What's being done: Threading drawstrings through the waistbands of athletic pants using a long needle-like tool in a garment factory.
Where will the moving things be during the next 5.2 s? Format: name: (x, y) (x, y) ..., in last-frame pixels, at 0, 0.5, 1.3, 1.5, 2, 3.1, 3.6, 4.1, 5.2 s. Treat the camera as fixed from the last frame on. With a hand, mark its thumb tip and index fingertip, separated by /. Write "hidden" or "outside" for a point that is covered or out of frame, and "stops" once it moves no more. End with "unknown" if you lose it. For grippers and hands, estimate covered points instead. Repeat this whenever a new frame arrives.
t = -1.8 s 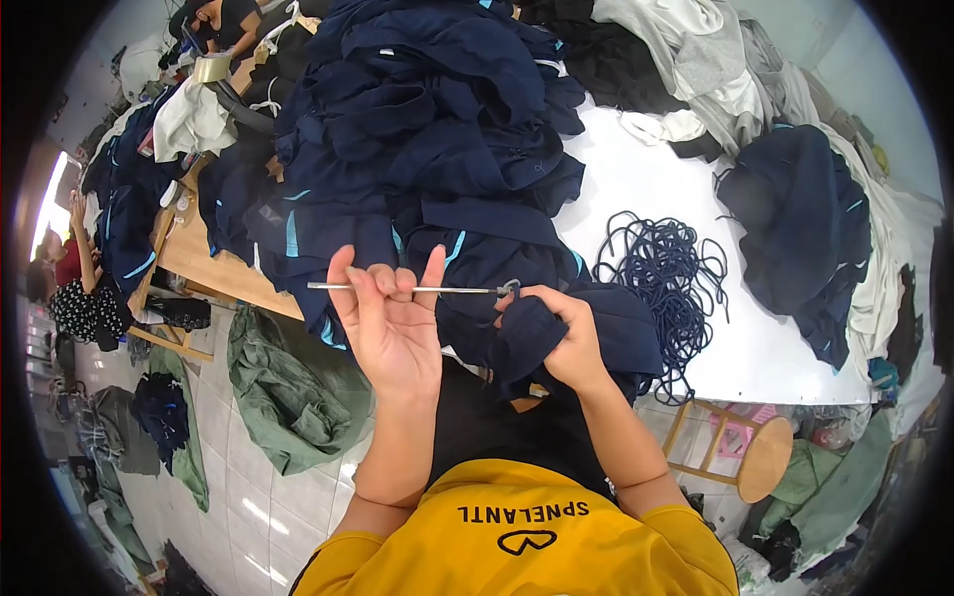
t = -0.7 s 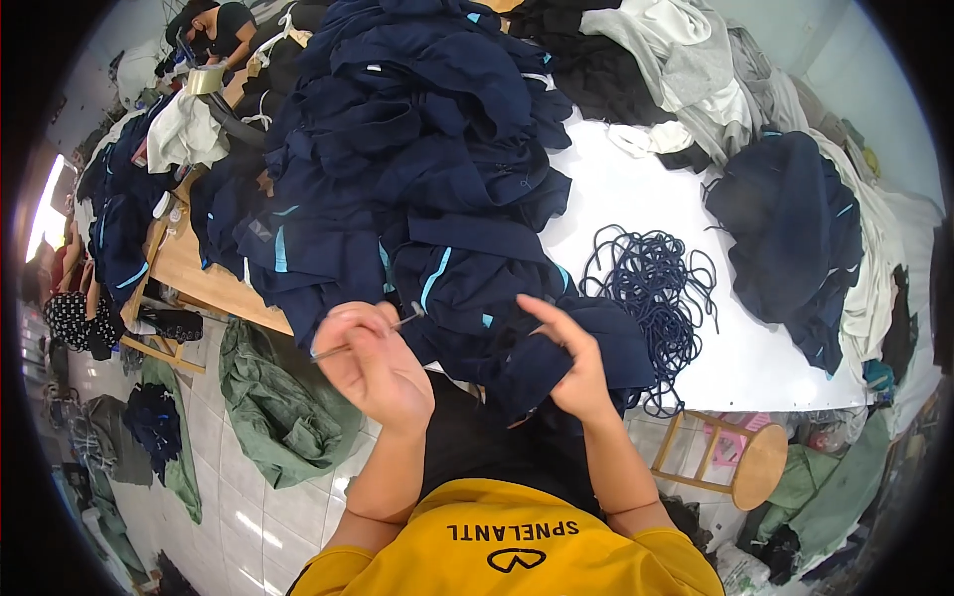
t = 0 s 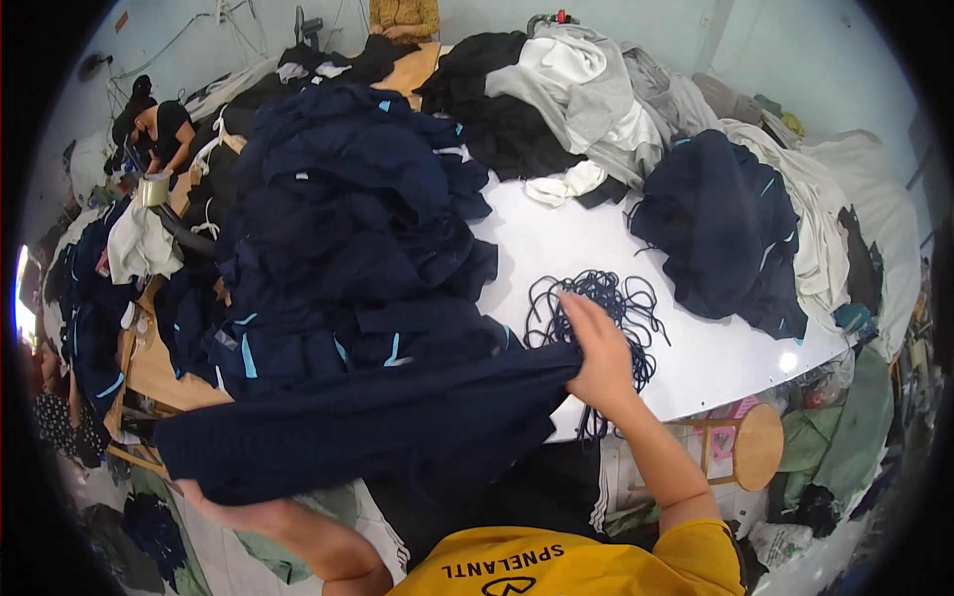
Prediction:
long metal threading needle: hidden hidden (360, 439) (361, 443) hidden (386, 436) hidden hidden (506, 451)
navy athletic pants: (380, 429) (434, 504) hidden hidden hidden hidden hidden hidden hidden
navy drawstring: hidden hidden hidden (635, 299) (669, 296) (468, 462) (523, 416) (554, 435) (529, 416)
left hand: (183, 465)/(180, 420) (313, 448)/(286, 412) (341, 415)/(336, 403) (351, 422)/(345, 409) (388, 432)/(383, 422) (331, 410)/(337, 372) (515, 473)/(511, 490) (394, 457)/(406, 468) (498, 427)/(509, 403)
right hand: (557, 356)/(563, 298) (442, 501)/(402, 469) (597, 352)/(604, 338) (632, 307)/(631, 296) (678, 291)/(679, 288) (511, 491)/(494, 498) (525, 417)/(488, 395) (735, 362)/(734, 346) (555, 427)/(551, 419)

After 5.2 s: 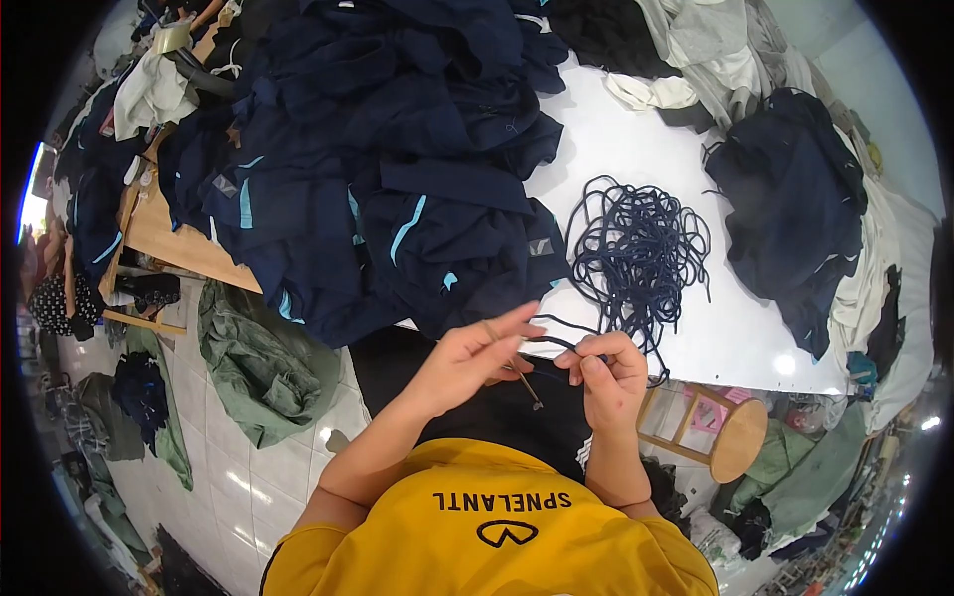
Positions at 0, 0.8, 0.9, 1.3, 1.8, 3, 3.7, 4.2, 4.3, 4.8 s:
long metal threading needle: (514, 370) (504, 363) (502, 362) (465, 329) (437, 308) (474, 352) (645, 289) (647, 286) (656, 289) (609, 302)
navy athletic pants with blue stripes: (465, 256) (465, 256) (465, 256) (465, 256) (465, 256) (465, 256) (472, 260) (518, 267) (525, 267) (524, 284)
navy drawstring: (555, 337) (544, 349) (543, 349) (540, 333) (542, 331) (545, 336) (555, 328) (580, 364) (585, 364) hidden
left hand: (513, 340)/(532, 312) (493, 337)/(518, 324) (487, 336)/(513, 328) (411, 297)/(444, 289) (375, 288)/(398, 271) (443, 323)/(468, 318) (465, 279)/(456, 273) (462, 269)/(447, 235) (454, 274)/(447, 263) (509, 271)/(523, 241)
right hand: (583, 361)/(581, 351) (537, 362)/(554, 366) (535, 360)/(559, 366) (559, 340)/(559, 333) (553, 346)/(557, 345) (576, 320)/(604, 275) (627, 324)/(620, 324) (585, 329)/(616, 325) (601, 329)/(627, 325) (573, 354)/(597, 344)

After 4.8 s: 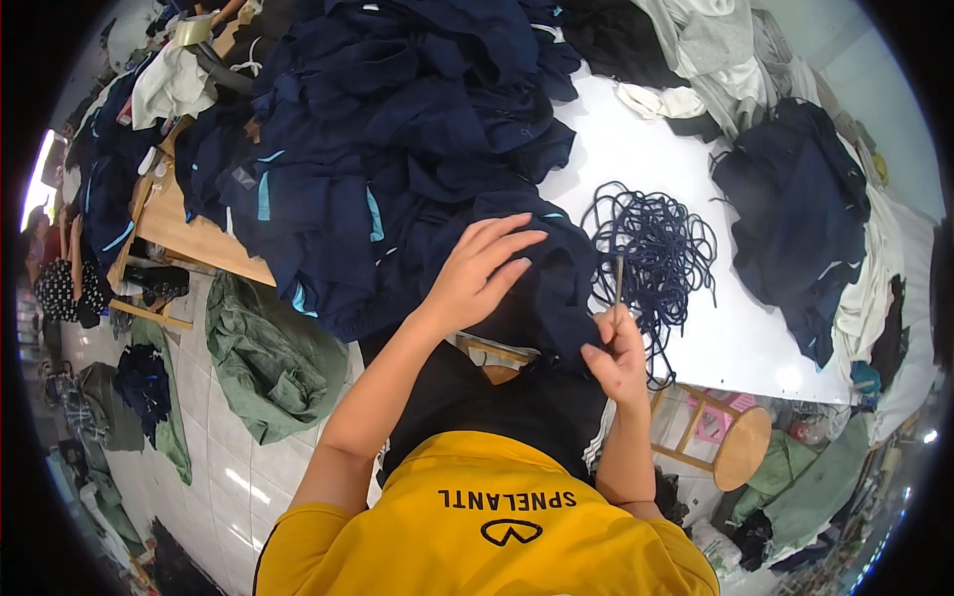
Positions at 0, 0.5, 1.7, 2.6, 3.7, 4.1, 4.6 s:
long metal threading needle: (619, 301) (664, 307) (664, 283) (576, 254) (617, 240) (545, 345) (532, 359)
navy athletic pants with blue stripes: (537, 283) (531, 278) (528, 285) (524, 317) (519, 327) (508, 330) (508, 332)
left hand: (523, 267)/(537, 239) (471, 245)/(469, 247) (450, 277)/(465, 276) (519, 317)/(537, 320) (531, 310)/(540, 324) (493, 303)/(495, 328) (509, 315)/(491, 344)
right hand: (583, 351)/(607, 341) (615, 360)/(637, 346) (629, 311)/(644, 320) (570, 311)/(582, 304) (604, 306)/(604, 295) (590, 359)/(574, 345) (588, 369)/(569, 357)

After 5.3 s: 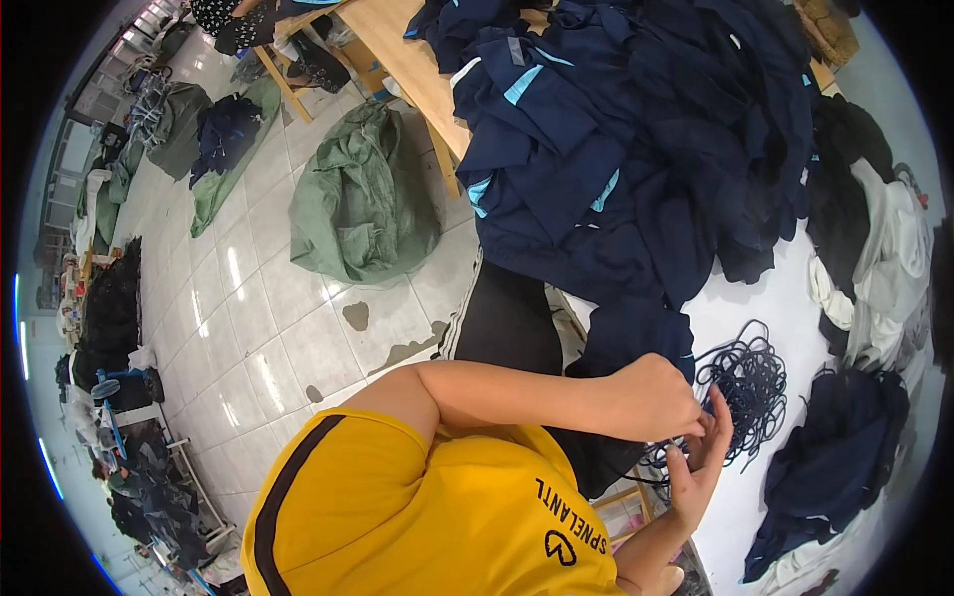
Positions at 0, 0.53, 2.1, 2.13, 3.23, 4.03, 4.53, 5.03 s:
long metal threading needle: (670, 438) (681, 455) hidden hidden hidden hidden hidden hidden
navy athletic pants with blue stripes: (629, 358) (643, 369) (660, 378) (661, 375) (691, 411) (699, 406) (673, 380) (678, 417)
left hand: (690, 429)/(665, 415) (648, 445)/(634, 419) (639, 442)/(636, 422) (641, 445)/(638, 425) (629, 364)/(635, 364) (674, 365)/(692, 361) (648, 305)/(656, 286) (627, 404)/(631, 395)
right hand: (672, 448)/(710, 402) (698, 451)/(712, 463) (681, 437)/(705, 399) (674, 431)/(701, 388) (685, 417)/(713, 412) (723, 426)/(722, 428) (698, 423)/(723, 410) (680, 456)/(682, 469)

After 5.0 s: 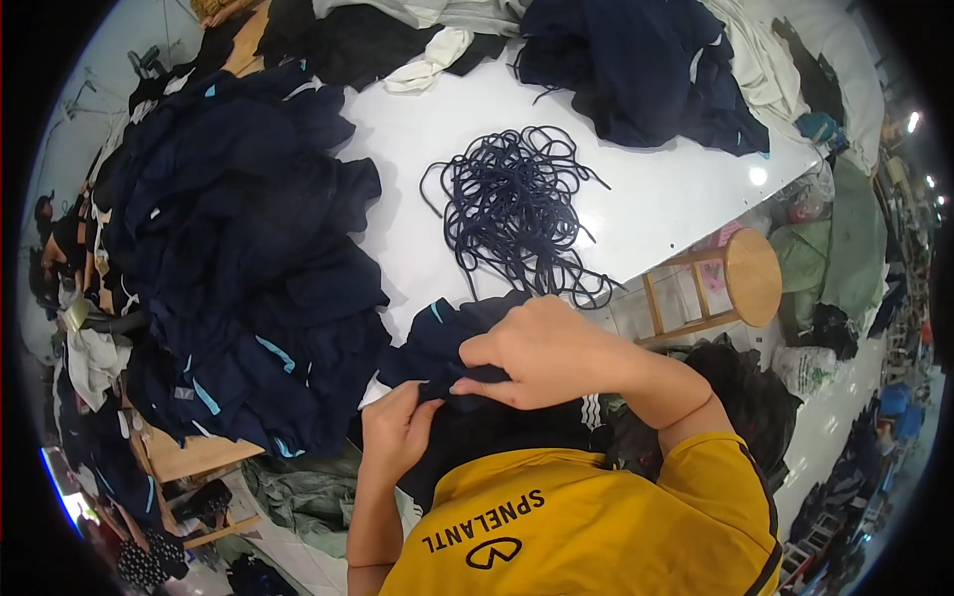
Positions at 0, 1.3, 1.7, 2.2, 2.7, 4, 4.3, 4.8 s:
navy athletic pants with blue stripes: (447, 358) (488, 356) (453, 369) (393, 383) (422, 397) (421, 390) (448, 396) (475, 395)
left hand: (436, 399)/(426, 396) (475, 370)/(465, 358) (470, 396)/(459, 379) (342, 322)/(347, 300) (528, 407)/(502, 409) (504, 403)/(495, 390) (409, 368)/(393, 370) (460, 386)/(451, 382)
right hand: (463, 390)/(499, 368) (497, 320)/(492, 296) (449, 407)/(404, 317) (481, 458)/(491, 171) (521, 410)/(480, 370) (500, 442)/(432, 359) (535, 370)/(494, 272) (518, 342)/(529, 329)

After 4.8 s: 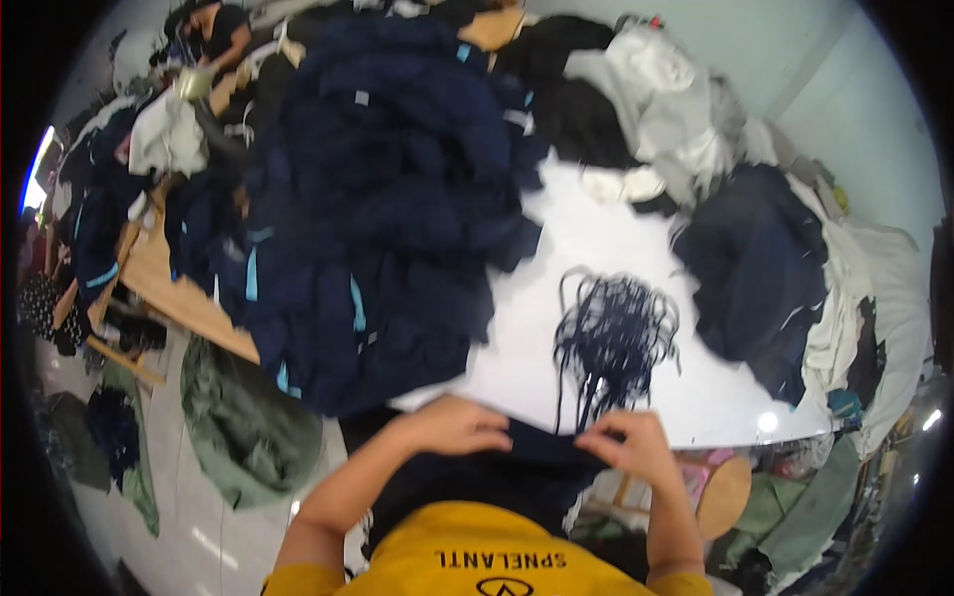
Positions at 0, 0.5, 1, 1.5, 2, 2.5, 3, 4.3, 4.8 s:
navy athletic pants with blue stripes: (514, 462) (547, 452) (531, 465) (522, 484) (503, 431) (409, 392) (541, 470) (574, 464) (572, 484)
left hand: (508, 448)/(494, 440) (510, 451)/(516, 442) (497, 468)/(497, 449) (520, 480)/(528, 473) (415, 347)/(436, 336) (199, 319)/(171, 303) (604, 431)/(604, 413) (566, 492)/(567, 472) (599, 464)/(604, 447)
right hand: (581, 444)/(592, 438) (580, 453)/(594, 449) (564, 475)/(578, 463) (535, 481)/(541, 448) (572, 474)/(573, 457) (583, 429)/(602, 376) (632, 465)/(638, 427) (682, 467)/(674, 464) (630, 486)/(628, 453)

